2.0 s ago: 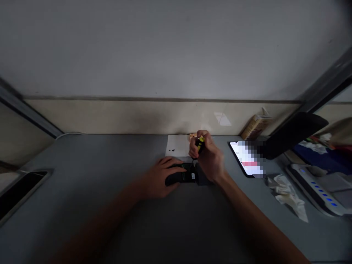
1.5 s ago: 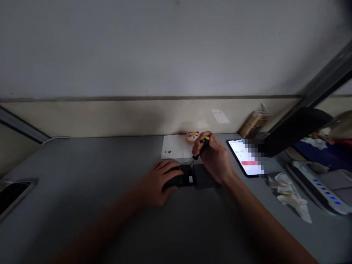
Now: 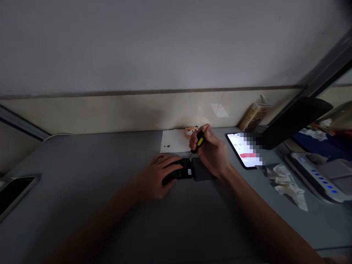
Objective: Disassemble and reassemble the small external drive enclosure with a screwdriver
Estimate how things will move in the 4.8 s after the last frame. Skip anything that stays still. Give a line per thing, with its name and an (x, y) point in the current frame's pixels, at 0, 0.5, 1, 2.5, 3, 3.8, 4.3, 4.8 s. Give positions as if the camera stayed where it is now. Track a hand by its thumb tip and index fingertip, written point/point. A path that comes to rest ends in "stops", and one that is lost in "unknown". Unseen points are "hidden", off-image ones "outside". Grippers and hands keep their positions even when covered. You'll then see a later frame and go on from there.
right hand: (204, 122)/(201, 135) (204, 123)/(202, 136) (200, 126)/(200, 137) (205, 124)/(195, 144) (205, 124)/(195, 145) (212, 122)/(196, 145) (210, 126)/(197, 144) (208, 127)/(195, 147)

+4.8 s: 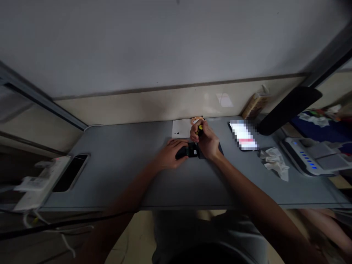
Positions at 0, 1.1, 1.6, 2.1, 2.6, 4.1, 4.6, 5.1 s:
black and yellow screwdriver: (199, 134) (200, 132) (202, 133) (208, 128) (195, 137) (224, 124) (225, 124) (221, 124)
green and black circuit board: (190, 150) (190, 150) (190, 150) (190, 150) (190, 150) (190, 149) (188, 145) (201, 168)
left hand: (187, 156)/(190, 148) (191, 155)/(193, 144) (190, 154)/(192, 143) (184, 146)/(184, 148) (184, 149)/(182, 149) (191, 155)/(193, 140) (190, 153)/(191, 136) (205, 178)/(208, 164)
right hand: (206, 117)/(198, 132) (207, 116)/(199, 131) (207, 116)/(200, 130) (214, 111)/(209, 126) (197, 120)/(195, 135) (232, 112)/(231, 119) (235, 112)/(235, 118) (229, 110)/(228, 116)

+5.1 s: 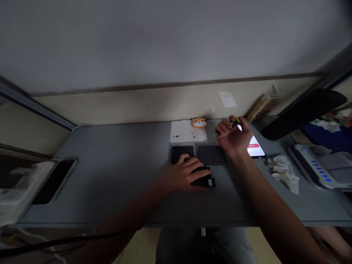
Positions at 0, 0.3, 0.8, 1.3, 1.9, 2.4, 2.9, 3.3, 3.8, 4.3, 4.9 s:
black and yellow screwdriver: (226, 128) (214, 133) (213, 133) (215, 142) (219, 155) (210, 161) (201, 168) (233, 134) (221, 137) (213, 144) (211, 140)
left hand: (208, 190)/(210, 173) (207, 189)/(207, 173) (179, 146)/(183, 148) (171, 139)/(174, 141) unknown
right hand: (237, 113)/(236, 121) (226, 115)/(225, 122) (224, 115)/(221, 122) (223, 113)/(214, 126) (205, 126)/(210, 146) unknown

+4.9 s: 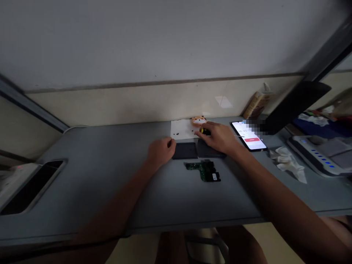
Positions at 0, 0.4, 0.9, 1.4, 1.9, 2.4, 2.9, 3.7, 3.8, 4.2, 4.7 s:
right hand: (197, 132)/(196, 126) (195, 134)/(199, 137) stops

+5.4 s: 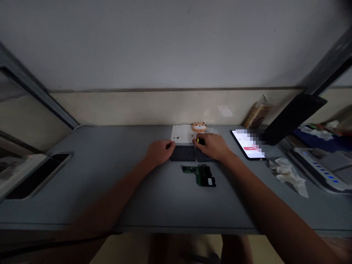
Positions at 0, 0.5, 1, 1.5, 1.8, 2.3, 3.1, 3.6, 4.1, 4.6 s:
black and yellow screwdriver: (208, 142) (208, 141) (208, 142) (209, 142) (209, 142) (209, 142) (221, 165) (216, 165) (212, 172) (208, 149)
green and black circuit board: (202, 175) (202, 175) (202, 175) (202, 175) (202, 175) (202, 175) (202, 175) (197, 179) (192, 180) (185, 144)
left hand: (172, 143)/(170, 152) (172, 143)/(170, 152) (172, 143)/(170, 152) (172, 143)/(170, 152) (172, 143)/(170, 152) (172, 143)/(170, 151) (164, 134)/(165, 148) (165, 136)/(165, 149) stops
right hand: (194, 140)/(197, 143) (194, 140)/(197, 143) (194, 140)/(197, 143) (194, 140)/(197, 143) (193, 140)/(197, 143) (194, 140)/(197, 142) (209, 181)/(204, 170) (206, 178)/(200, 175) (202, 192)/(189, 177) (192, 156)/(189, 148)

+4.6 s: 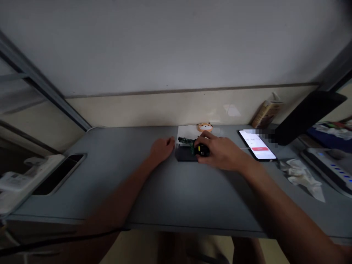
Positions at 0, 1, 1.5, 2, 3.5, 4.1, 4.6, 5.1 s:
black and yellow screwdriver: (215, 150) (212, 152) (212, 152) (213, 152) (216, 132) (220, 132) stops
green and black circuit board: (192, 144) (192, 151) (191, 151) (192, 153) (194, 155) (195, 156) stops
left hand: (172, 138)/(172, 150) (176, 149)/(178, 148) (177, 149)/(178, 148) (176, 150)/(177, 149) (195, 162)/(196, 146) stops
right hand: (199, 157)/(195, 149) (199, 159)/(194, 153) (197, 158)/(192, 151) (197, 161)/(194, 155) (216, 120)/(215, 133) (226, 118)/(219, 129) (228, 114)/(222, 128) (226, 113)/(220, 128)

